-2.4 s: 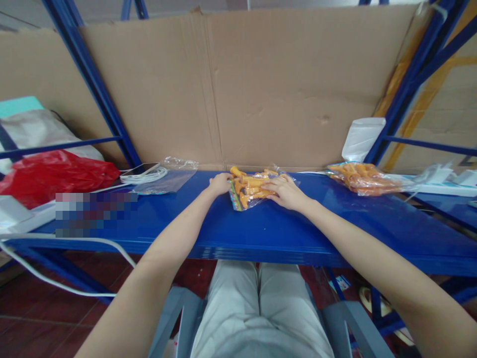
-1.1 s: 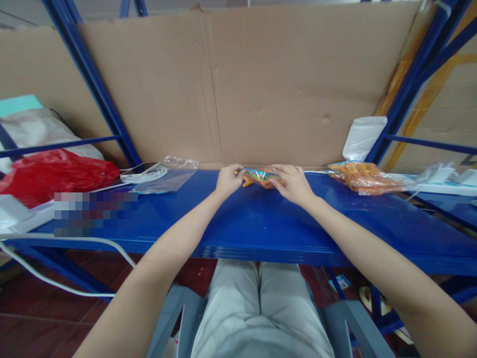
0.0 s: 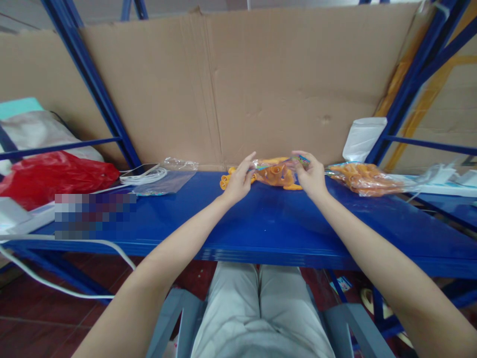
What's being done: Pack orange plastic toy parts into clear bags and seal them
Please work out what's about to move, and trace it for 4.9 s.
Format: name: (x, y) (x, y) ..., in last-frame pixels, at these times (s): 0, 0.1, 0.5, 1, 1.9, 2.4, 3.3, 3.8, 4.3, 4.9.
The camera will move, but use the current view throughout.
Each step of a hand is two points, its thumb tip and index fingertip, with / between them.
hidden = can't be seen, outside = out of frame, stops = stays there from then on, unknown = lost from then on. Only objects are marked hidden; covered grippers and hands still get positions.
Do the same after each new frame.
clear plastic bag with colorful header: (275, 171) (275, 171) (273, 174) (270, 174) (280, 162) (281, 163) (278, 166) (280, 165) (279, 166) (275, 165)
left hand: (253, 170)/(259, 167) (253, 170)/(258, 161) (261, 180)/(261, 171) (258, 177)/(262, 172) (260, 162)/(268, 157) (266, 164)/(268, 165) (261, 164)/(261, 164) (263, 160)/(262, 163) unknown
right hand: (291, 158)/(288, 153) (290, 158)/(287, 153) (287, 162)/(282, 159) (278, 171)/(278, 162) (289, 152)/(288, 149) (291, 152)/(289, 146) (286, 158)/(285, 162) (288, 151)/(286, 152) (284, 155)/(283, 160) (284, 158)/(283, 162)

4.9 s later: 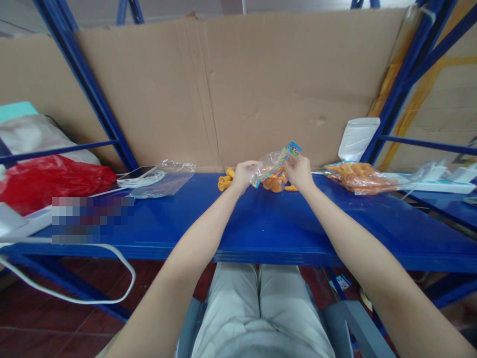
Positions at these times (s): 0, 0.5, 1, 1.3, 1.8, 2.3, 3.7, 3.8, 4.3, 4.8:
clear plastic bag with colorful header: (272, 166) (267, 159) (266, 149) (250, 146) (233, 138) (221, 133) (237, 132) (237, 132) (243, 136) (272, 170)
bunch of orange plastic toy horns: (274, 182) (270, 182) (265, 180) (261, 181) (260, 182) (261, 183) stops
left hand: (264, 165)/(263, 166) (257, 162)/(255, 164) (254, 153)/(251, 157) (239, 149)/(237, 152) (220, 144)/(220, 144) (211, 138)/(213, 138) (223, 137)/(224, 137) (223, 137)/(225, 136) (227, 139)/(226, 137) (260, 174)/(266, 166)
right hand: (280, 159)/(280, 162) (273, 160)/(276, 159) (269, 165)/(273, 162) (271, 185)/(270, 178) (263, 191)/(265, 186) (267, 192)/(269, 180) (272, 182)/(273, 178) (272, 182)/(273, 178) (278, 180)/(274, 176) (290, 148)/(278, 161)

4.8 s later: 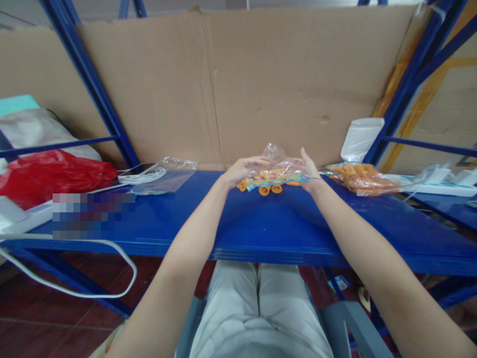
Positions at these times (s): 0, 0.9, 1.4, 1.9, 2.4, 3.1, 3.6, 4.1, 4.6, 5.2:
clear plastic bag with colorful header: (274, 169) (270, 177) (269, 185) (268, 184) (266, 184) (270, 189) (273, 190) (275, 195) (269, 194) (269, 193)
left hand: (262, 173)/(267, 165) (256, 176)/(262, 161) (250, 169)/(251, 168) (248, 171)/(251, 172) (241, 170)/(245, 171) (246, 174)/(248, 176) (244, 176)/(246, 176) (247, 176)/(246, 179) (242, 179)/(244, 179) (243, 173)/(246, 175)
right hand: (293, 148)/(280, 161) (282, 178)/(283, 173) (281, 180)/(285, 178) (282, 184)/(285, 187) (285, 177)/(286, 179) (284, 174)/(285, 176) (289, 174)/(289, 174) (286, 176)/(287, 177) stops

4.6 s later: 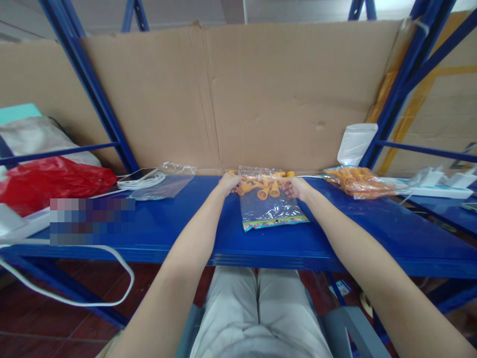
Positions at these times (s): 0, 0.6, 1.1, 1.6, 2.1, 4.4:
clear plastic bag with colorful header: (268, 198) (267, 198) (269, 189) (270, 190) (283, 180) (287, 158)
left hand: (240, 184)/(242, 183) (241, 177)/(245, 180) (260, 191)/(259, 192) (259, 195)/(256, 197) (267, 192)/(265, 196) (261, 175)/(263, 178)
right hand: (284, 181)/(284, 183) (282, 179)/(283, 181) (290, 172)/(286, 174) (291, 176)/(292, 175) (307, 171)/(309, 170) (318, 165)/(316, 167)

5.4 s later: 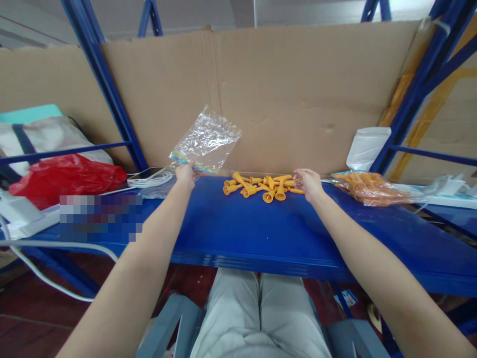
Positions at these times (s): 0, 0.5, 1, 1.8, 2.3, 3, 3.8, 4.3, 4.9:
clear plastic bag with colorful header: (206, 144) (187, 164) (169, 183) (180, 183) (178, 183) (168, 182) stops

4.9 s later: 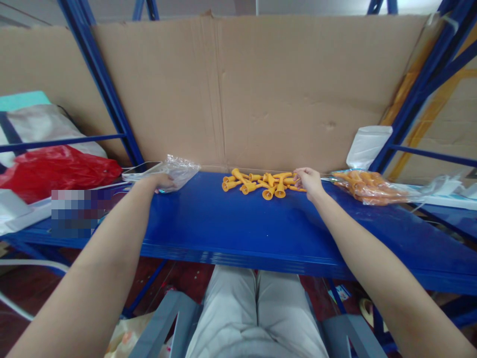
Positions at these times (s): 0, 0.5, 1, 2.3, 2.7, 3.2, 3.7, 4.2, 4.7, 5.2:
clear bag of orange toy parts: (361, 181) (361, 181) (361, 181) (363, 181) (363, 181) (346, 165) (321, 141) (281, 159) (265, 180) (265, 180)
left hand: (175, 185)/(173, 179) (173, 189)/(172, 185) (224, 173)/(225, 172) (272, 197)/(274, 192) (270, 194)/(272, 189) (272, 191)/(268, 184) (275, 193)/(266, 185) (262, 182)/(263, 176) (250, 178)/(251, 176) (244, 178)/(244, 173)
right hand: (295, 171)/(295, 172) (296, 172)/(295, 171) (295, 173)/(294, 172) (344, 185)/(360, 182) (347, 185)/(360, 180) unknown

